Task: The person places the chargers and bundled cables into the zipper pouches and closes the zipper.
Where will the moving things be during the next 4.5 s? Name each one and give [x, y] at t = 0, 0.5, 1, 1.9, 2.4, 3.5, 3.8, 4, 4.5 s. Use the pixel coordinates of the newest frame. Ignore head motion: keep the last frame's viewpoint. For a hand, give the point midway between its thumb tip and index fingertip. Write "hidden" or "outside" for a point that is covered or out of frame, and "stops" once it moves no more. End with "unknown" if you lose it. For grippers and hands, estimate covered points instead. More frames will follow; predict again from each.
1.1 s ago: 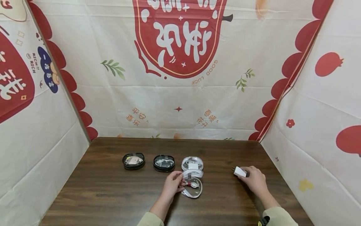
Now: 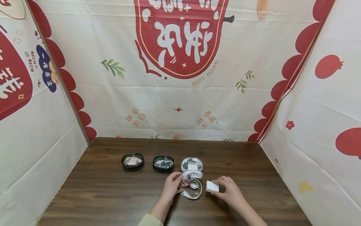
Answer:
white charger plug: [212, 187] [199, 189] [195, 189] [195, 188] [195, 190] hidden hidden hidden hidden
left hand: [189, 176] [190, 177] [190, 177] [189, 177] [185, 179] [188, 182] [186, 184] [185, 186] [186, 191]
right hand: [217, 188] [204, 190] [201, 190] [206, 187] [205, 178] [191, 192] stops

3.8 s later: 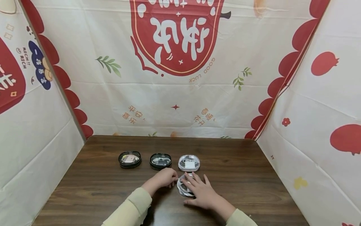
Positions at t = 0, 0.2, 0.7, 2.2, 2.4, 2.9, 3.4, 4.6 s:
clear zipper pouch with white trim: [188, 186] [189, 186] [188, 186] [170, 188] stops
left hand: [183, 181] [182, 184] [183, 189] [165, 181] [165, 182] [163, 185] [164, 183] [162, 188]
right hand: [188, 190] [187, 190] [187, 189] [173, 195] [173, 195] unknown

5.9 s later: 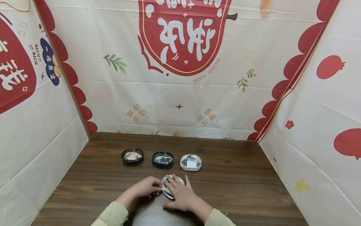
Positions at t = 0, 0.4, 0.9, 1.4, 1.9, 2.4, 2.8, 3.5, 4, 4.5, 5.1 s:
white charger plug: hidden hidden hidden hidden hidden [170, 184] [168, 183] [169, 182] [173, 181] [177, 179] hidden
clear zipper pouch with white trim: [173, 188] [173, 187] [172, 181] [171, 181] [172, 181] [172, 184] [171, 183] [172, 183] [176, 184] [179, 182] [179, 182]
left hand: [166, 190] [167, 190] [168, 180] [167, 181] [168, 189] [167, 181] [168, 179] [167, 190] [168, 183] [171, 181] [174, 189]

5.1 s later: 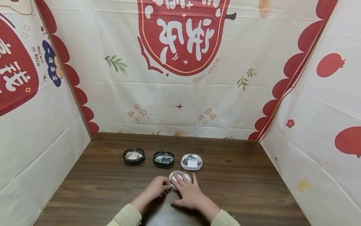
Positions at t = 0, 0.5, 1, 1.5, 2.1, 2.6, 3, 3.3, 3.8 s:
white charger plug: hidden hidden hidden hidden [174, 180] [183, 181] [191, 184] [199, 183] [214, 175]
clear zipper pouch with white trim: [180, 181] [174, 184] [174, 184] [174, 183] [174, 183] [182, 184] [190, 187] [198, 186] [212, 177]
left hand: [175, 189] [168, 180] [168, 182] [169, 181] [174, 183] [181, 181] [190, 182] [197, 181] [198, 177]

